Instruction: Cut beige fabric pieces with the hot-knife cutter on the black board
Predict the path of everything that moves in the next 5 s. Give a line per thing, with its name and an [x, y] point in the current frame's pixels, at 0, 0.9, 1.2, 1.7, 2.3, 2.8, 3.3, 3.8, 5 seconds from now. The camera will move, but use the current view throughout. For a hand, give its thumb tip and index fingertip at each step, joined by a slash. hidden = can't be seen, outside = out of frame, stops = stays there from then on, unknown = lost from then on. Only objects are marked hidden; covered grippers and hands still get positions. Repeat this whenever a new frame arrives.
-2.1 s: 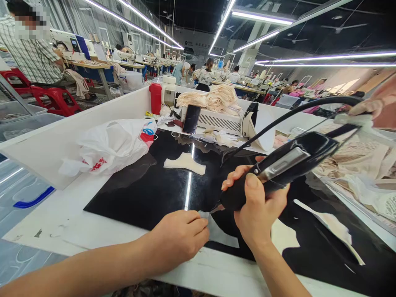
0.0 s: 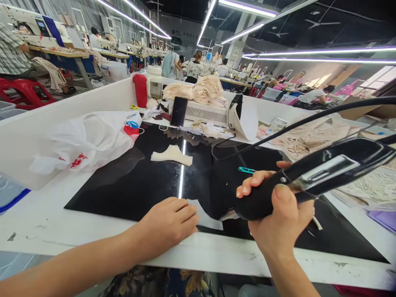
black hot-knife cutter: [312, 176] [331, 191] [321, 191] [319, 179] [244, 161] [230, 162] [236, 165] [232, 162] [233, 161]
sheer beige fabric piece: hidden [197, 206] [196, 205] [212, 217] [191, 205] [186, 210] stops
right hand: [270, 179]/[276, 170] [284, 190]/[291, 173] [283, 192]/[289, 178] [266, 182]/[280, 168] [210, 167]/[227, 155] [197, 167]/[214, 154] [202, 170]/[219, 158] [198, 165]/[215, 155] [201, 167]/[216, 157]

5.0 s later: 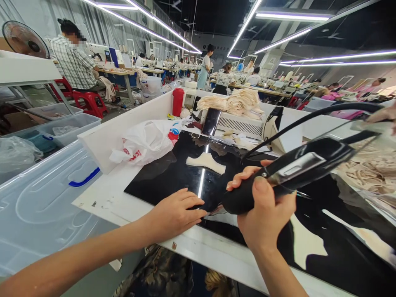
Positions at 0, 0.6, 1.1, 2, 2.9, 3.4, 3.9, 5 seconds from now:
black hot-knife cutter: [290, 172] [326, 177] [318, 180] [330, 187] [316, 174] [317, 179] [326, 183] [304, 186]
sheer beige fabric piece: [220, 216] [231, 218] [233, 219] [237, 220] [237, 220] [237, 221] [235, 222] [229, 222]
left hand: [200, 220]/[206, 216] [215, 224]/[233, 211] [217, 227]/[235, 210] [218, 235]/[232, 225] [218, 231]/[231, 228] [218, 231]/[231, 229] [218, 231]/[234, 223] [215, 233]/[228, 219]
right hand: [254, 172]/[266, 166] [285, 172]/[299, 166] [278, 176]/[291, 169] [293, 181]/[308, 174] [279, 171]/[291, 166] [276, 177]/[287, 169] [299, 175]/[312, 167] [268, 186]/[278, 173]

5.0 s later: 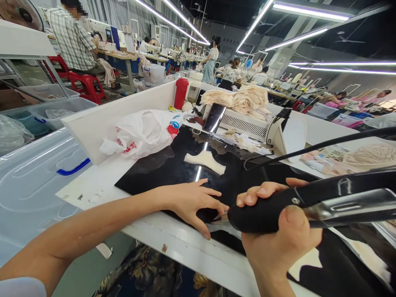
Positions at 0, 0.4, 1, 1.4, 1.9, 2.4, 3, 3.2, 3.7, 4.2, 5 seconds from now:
black hot-knife cutter: [322, 202] [337, 202] [349, 185] [313, 179] [323, 186] [313, 195] [311, 198] [308, 203] [333, 204] stops
sheer beige fabric piece: [224, 225] [226, 221] [211, 204] [209, 208] [208, 207] [210, 207] [210, 206] [210, 208] [216, 203] [219, 218] [217, 218]
left hand: [208, 236]/[223, 223] [207, 233]/[216, 221] [209, 200]/[218, 195] [208, 229]/[223, 207] [206, 232]/[223, 209] [207, 229]/[223, 209] [208, 233]/[224, 210] [207, 233]/[223, 209] [208, 206]/[214, 207] [214, 216]/[219, 221] [210, 225]/[219, 224]
right hand: [277, 197]/[288, 182] [296, 192]/[307, 179] [302, 177]/[315, 172] [279, 171]/[290, 168] [281, 177]/[293, 171] [277, 185]/[291, 175] [278, 191]/[288, 179] [271, 194]/[285, 182] [288, 196]/[304, 184] unknown

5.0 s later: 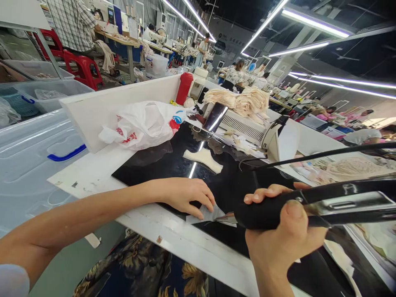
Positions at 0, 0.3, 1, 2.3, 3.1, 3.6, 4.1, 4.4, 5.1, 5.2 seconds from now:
black hot-knife cutter: [322, 206] [327, 199] [344, 194] [330, 192] [341, 203] [327, 204] [326, 211] [321, 209] [347, 206] [344, 206]
left hand: [204, 220]/[213, 219] [205, 219]/[213, 215] [221, 213]/[227, 211] [215, 214]/[221, 212] [208, 223]/[221, 217] [202, 230]/[216, 220] [199, 228]/[216, 220] [198, 228]/[214, 219] [211, 230]/[223, 223] [212, 229]/[223, 223]
right hand: [282, 195]/[299, 188] [284, 190]/[304, 185] [305, 182]/[324, 184] [299, 178]/[313, 179] [305, 192]/[314, 187] [284, 192]/[295, 185] [284, 201]/[293, 191] [277, 198]/[288, 189] [308, 193]/[322, 190] [307, 193]/[321, 191]

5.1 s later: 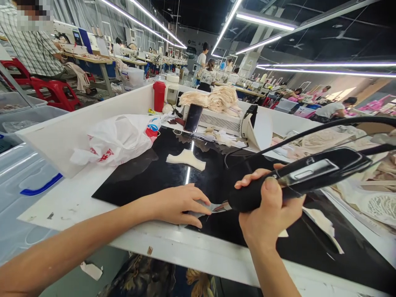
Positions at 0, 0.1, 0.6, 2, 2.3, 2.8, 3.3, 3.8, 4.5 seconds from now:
black hot-knife cutter: [296, 177] [294, 178] [299, 178] [312, 179] [311, 181] [316, 181] [299, 180] [291, 182] [296, 180]
left hand: [203, 229]/[213, 219] [203, 228]/[214, 219] [202, 229]/[214, 221] [200, 228]/[211, 221] [200, 228]/[212, 221] [198, 200]/[205, 195] [195, 202]/[199, 197] [195, 203]/[199, 197] [196, 203]/[193, 201]
right hand: [266, 173]/[280, 168] [265, 174]/[279, 169] [267, 174]/[282, 169] [276, 174]/[293, 171] [278, 176]/[296, 173] [278, 176]/[293, 172] [265, 175]/[279, 170] [257, 175]/[270, 169] [260, 175]/[273, 168]

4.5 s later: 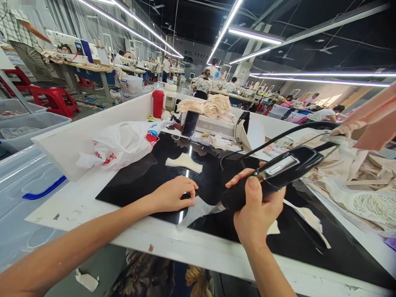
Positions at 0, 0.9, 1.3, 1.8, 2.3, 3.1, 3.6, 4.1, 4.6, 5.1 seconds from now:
black hot-knife cutter: [272, 175] [307, 165] stops
sheer beige fabric piece: [197, 210] [191, 190] [190, 162] [186, 162] [186, 159] [183, 161] stops
sheer beige fabric piece: [273, 228] [273, 228] [273, 228] [273, 228] [273, 228] [273, 228] [270, 222] [308, 192] [282, 248] [251, 242]
left hand: [194, 203]/[191, 202] [196, 180]/[189, 182] [186, 160]/[186, 156] [181, 160]/[180, 160] [182, 160]/[179, 162] [244, 232]/[240, 230] [251, 241]/[249, 228] [251, 238]/[247, 229] [245, 206]/[249, 221] [248, 229]/[233, 222]
right hand: [248, 173]/[259, 168] [199, 185]/[199, 186] [197, 162]/[194, 165] [186, 161]/[190, 157] [191, 198]/[189, 198] [265, 230]/[253, 226] [271, 226]/[264, 229] [324, 196]/[310, 197] [305, 229]/[268, 230] [255, 221]/[242, 214]

